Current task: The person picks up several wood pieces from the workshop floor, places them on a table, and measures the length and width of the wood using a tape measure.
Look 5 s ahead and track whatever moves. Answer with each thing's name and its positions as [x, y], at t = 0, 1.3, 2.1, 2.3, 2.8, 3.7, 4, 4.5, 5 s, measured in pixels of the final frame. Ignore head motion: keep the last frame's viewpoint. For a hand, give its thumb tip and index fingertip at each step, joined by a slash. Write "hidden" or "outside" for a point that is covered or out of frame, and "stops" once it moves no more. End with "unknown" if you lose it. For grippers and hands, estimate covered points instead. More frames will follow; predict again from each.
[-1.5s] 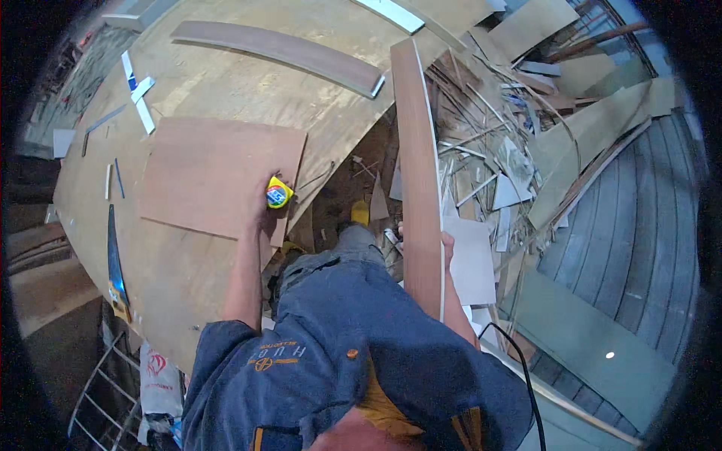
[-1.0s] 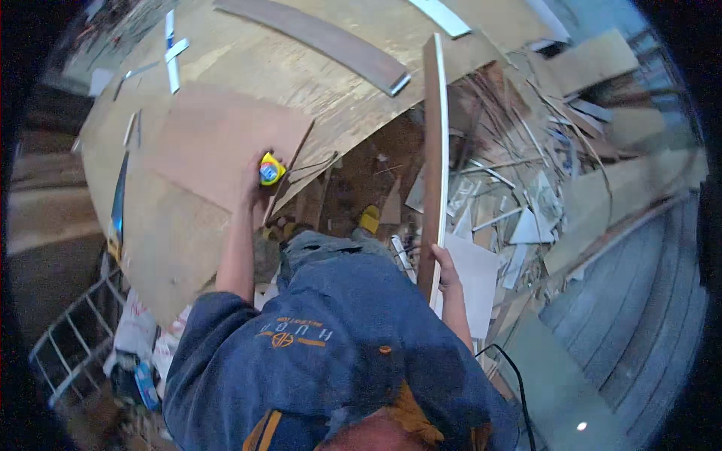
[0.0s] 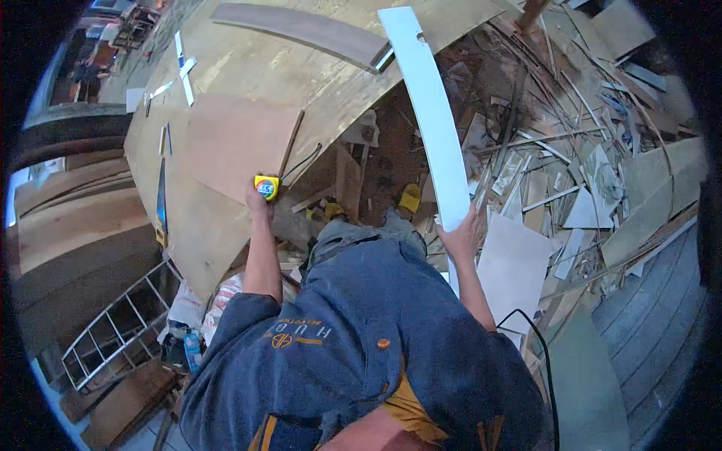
long wood plank, white on one side and brown on the other: [437, 133] [451, 160] [464, 256] [466, 256] [469, 249] [469, 237] [464, 237] [474, 230] [472, 230]
yellow tape measure: [266, 187] [255, 186] [253, 188] [251, 185] [250, 187] [264, 191] [268, 189] [275, 181] [275, 179]
right hand: [441, 225]/[476, 203] [459, 229]/[458, 232] [456, 266]/[454, 278] [461, 265]/[457, 276] [467, 255]/[459, 256] [461, 248]/[456, 243] [458, 245]/[452, 243] [458, 237]/[453, 236] [459, 236]/[451, 235]

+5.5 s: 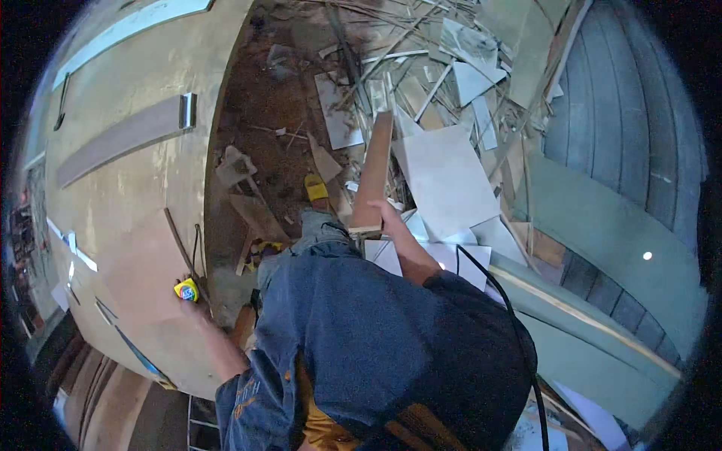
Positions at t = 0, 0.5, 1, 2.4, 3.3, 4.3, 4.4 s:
long wood plank, white on one side and brown on the other: [373, 171] [367, 117] [201, 51] [145, 149] stops
yellow tape measure: [187, 290] [186, 290] [201, 275] [169, 279] [173, 285] [151, 292] [151, 296]
small white note with handwritten measurements: [70, 240] [70, 240] [70, 240] [70, 240] [67, 245] [121, 284] [122, 289]
left hand: [176, 290]/[177, 279] [173, 292]/[175, 281] [182, 284]/[185, 275] [150, 287]/[154, 284] [161, 288]/[163, 289] [130, 297]/[136, 289] [132, 303]/[137, 294]
right hand: [368, 203]/[363, 203] [368, 213]/[367, 198] [304, 182]/[286, 145] [98, 227]/[89, 218] [70, 236]/[73, 237] [164, 246]/[167, 245] [161, 243]/[165, 244]

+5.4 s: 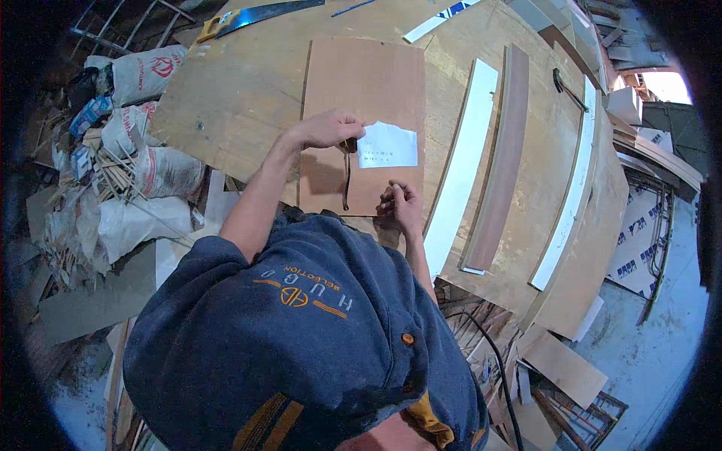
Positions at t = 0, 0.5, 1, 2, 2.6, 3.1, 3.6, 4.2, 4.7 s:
yellow tape measure: [349, 143] [349, 144] [349, 145] [359, 126] [354, 132] stops
small white note with handwritten measurements: [387, 145] [388, 147] [387, 148] [384, 147] [369, 172] stops
left hand: [363, 134]/[360, 145] [364, 136]/[358, 147] [364, 136]/[357, 149] [362, 138]/[354, 148] [350, 166]/[342, 172] [352, 165]/[342, 171] [353, 165]/[345, 170] stops

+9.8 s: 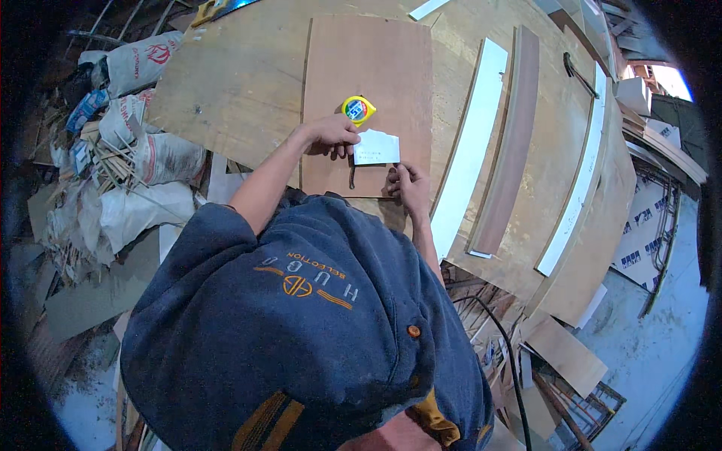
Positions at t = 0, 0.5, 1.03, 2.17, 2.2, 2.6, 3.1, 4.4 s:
right hand: [400, 166]/[394, 166] [400, 167]/[394, 165] [400, 167]/[394, 165] [400, 167]/[394, 166] [400, 167]/[394, 166] [399, 166]/[393, 166] [400, 166]/[394, 165] [417, 182]/[419, 178]

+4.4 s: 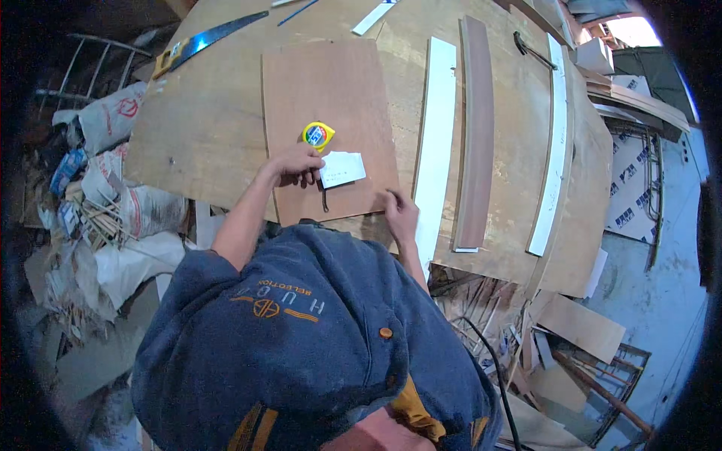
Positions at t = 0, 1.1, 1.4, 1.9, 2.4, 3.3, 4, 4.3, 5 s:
long wood plank, white on one side and brown on the other: [435, 152] [431, 157] [429, 143] [356, 112] [364, 133] [364, 133] [364, 133] hidden hidden
small white note with handwritten measurements: [342, 169] [345, 170] [343, 170] [328, 170] [319, 177] [321, 176] [321, 176] hidden hidden
left hand: [322, 165]/[317, 172] [320, 164]/[316, 168] [324, 163]/[318, 169] [317, 167]/[318, 175] [306, 174]/[305, 182] [312, 203]/[300, 184] [466, 339]/[474, 332] [428, 331]/[425, 327] [484, 315]/[477, 310]
right hand: [389, 193]/[390, 189] [402, 236]/[428, 230] [401, 237]/[424, 230] [367, 207]/[390, 193] [384, 293]/[408, 300] [386, 355]/[383, 353] [337, 350]/[335, 348] [363, 353]/[360, 351] [438, 350]/[436, 348]

